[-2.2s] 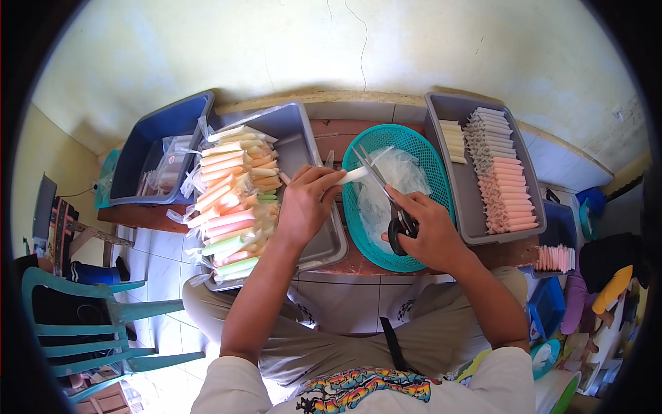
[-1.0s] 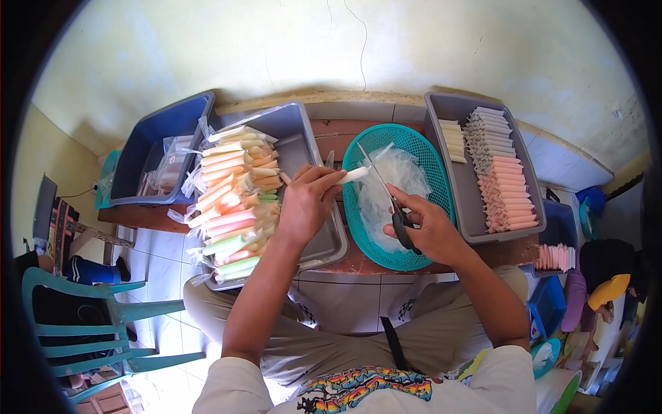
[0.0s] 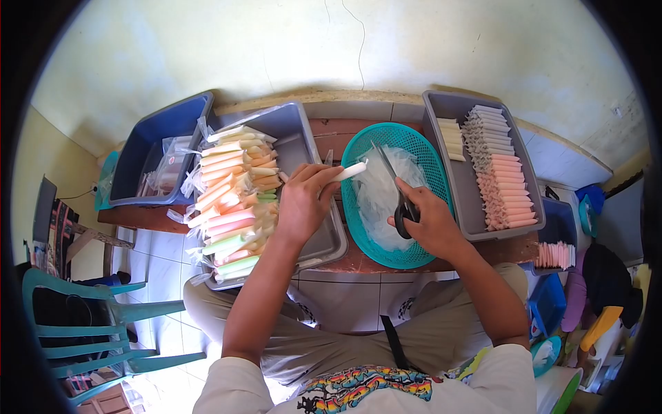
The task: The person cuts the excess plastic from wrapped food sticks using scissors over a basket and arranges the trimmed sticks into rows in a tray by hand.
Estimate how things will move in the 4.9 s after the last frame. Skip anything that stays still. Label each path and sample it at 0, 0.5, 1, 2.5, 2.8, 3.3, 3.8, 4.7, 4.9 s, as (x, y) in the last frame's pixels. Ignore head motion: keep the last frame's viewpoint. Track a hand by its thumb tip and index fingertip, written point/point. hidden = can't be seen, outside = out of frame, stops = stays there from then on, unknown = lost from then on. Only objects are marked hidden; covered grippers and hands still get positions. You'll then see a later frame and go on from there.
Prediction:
white wrapped food stick: (346, 174) (347, 170) (347, 168) (471, 136) (461, 136) (454, 139) hidden hidden hidden
left hand: (337, 186)/(340, 169) (338, 183)/(342, 162) (339, 182)/(343, 160) (466, 140)/(454, 122) (445, 136)/(448, 118) (445, 155)/(445, 150) (441, 157)/(436, 153) (446, 153)/(442, 145) (445, 151)/(443, 141)
right hand: (390, 223)/(397, 180) (395, 220)/(397, 183) (394, 223)/(395, 187) (482, 152)/(484, 148) (477, 144)/(476, 140) (461, 144)/(457, 143) (461, 144)/(458, 145) (466, 142)/(463, 142) (470, 140)/(465, 139)

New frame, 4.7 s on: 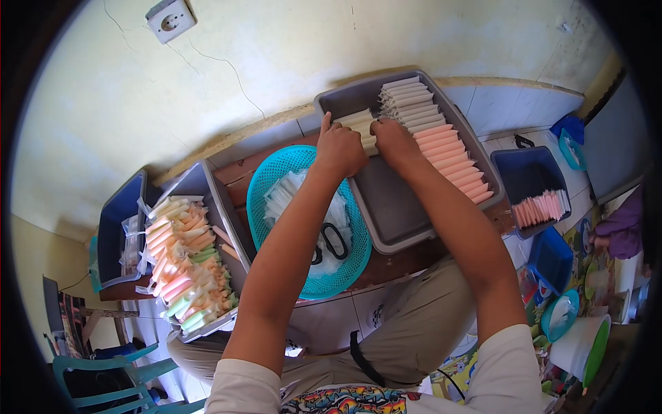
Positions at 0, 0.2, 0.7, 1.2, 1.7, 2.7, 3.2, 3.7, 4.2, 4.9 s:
white wrapped food stick: hidden hidden hidden hidden hidden (190, 228) (189, 232) (185, 231) (218, 199) (270, 189)
left hand: (355, 154)/(352, 146) (355, 153)/(353, 140) (340, 155)/(333, 132) (232, 209)/(224, 190) (172, 241)/(167, 228) (177, 243)/(176, 233) (178, 242)/(177, 233) (179, 239)/(171, 229) (219, 205)/(204, 188) (276, 199)/(265, 179)
right hand: (378, 132)/(378, 132) (382, 128)/(378, 128) (369, 133)/(368, 120) (261, 209)/(252, 192) (189, 242)/(178, 227) (198, 235)/(198, 230) (204, 235)/(201, 228) (200, 233)/(197, 228) (231, 221)/(230, 205) (280, 217)/(280, 199)

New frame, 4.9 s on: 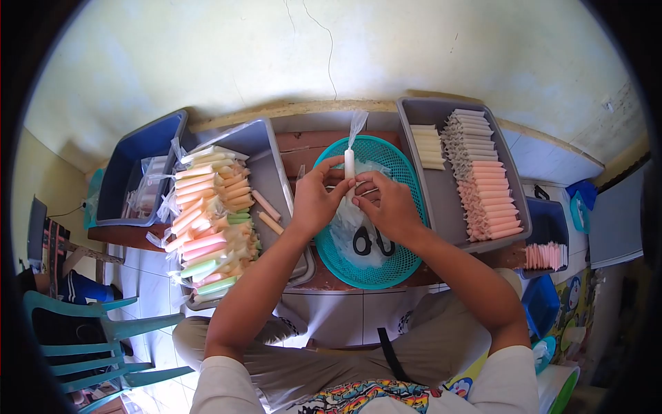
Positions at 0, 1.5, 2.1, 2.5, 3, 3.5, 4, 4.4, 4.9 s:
black-handled scissors: (370, 228) (371, 217) (370, 210) (369, 211) (367, 217) (368, 213) (360, 213) (360, 223) (394, 225)
white wrapped food stick: (350, 170) (303, 163) (324, 176) (326, 179) (327, 181) (328, 177) (337, 180) (348, 181) (415, 147)
left hand: (352, 182)/(345, 159) (300, 173)/(302, 150) (313, 184)/(326, 163) (313, 187)/(329, 168) (314, 188)/(329, 172) (317, 186)/(327, 169) (329, 190)/(335, 172) (343, 195)/(347, 172) (417, 152)/(406, 134)
right hand: (354, 200)/(357, 182) (360, 257)/(369, 197) (352, 245)/(366, 186) (352, 243)/(365, 189) (353, 241)/(362, 199) (357, 242)/(370, 197) (364, 237)/(359, 201) (366, 240)/(362, 203) (425, 179)/(430, 157)

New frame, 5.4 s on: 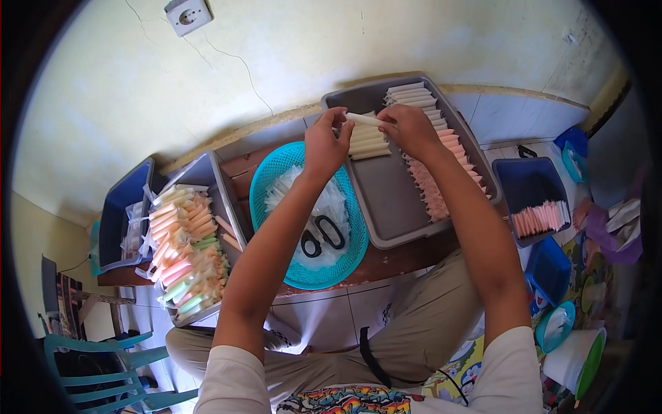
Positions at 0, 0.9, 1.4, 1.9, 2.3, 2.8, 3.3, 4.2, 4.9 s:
left hand: (350, 121)/(343, 111) (351, 134)/(350, 124) (353, 139)/(351, 126) (353, 137)/(352, 140) (352, 137)/(351, 141) (352, 135)/(354, 137) (349, 135)/(353, 137) (357, 149)/(355, 152) (354, 142)/(361, 132)
right hand: (379, 126)/(379, 119) (367, 111)/(363, 115) (370, 109)/(366, 111) (389, 138)/(384, 138) (387, 140)/(384, 141) (382, 131)/(379, 131) (382, 136)/(379, 132) (388, 145)/(386, 147) (384, 128)/(382, 129)

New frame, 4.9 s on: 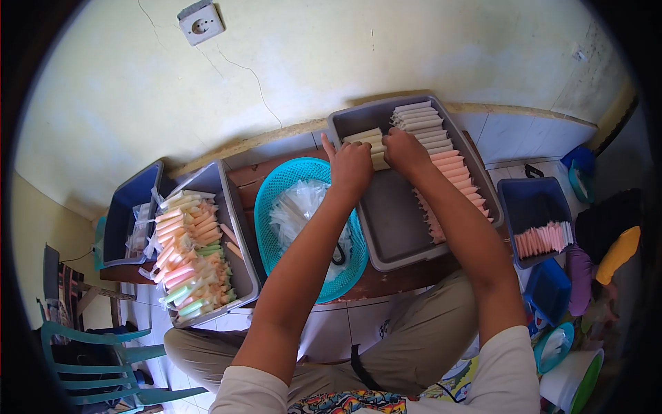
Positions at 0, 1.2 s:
left hand: (359, 160)/(367, 150) (361, 163)/(361, 163)

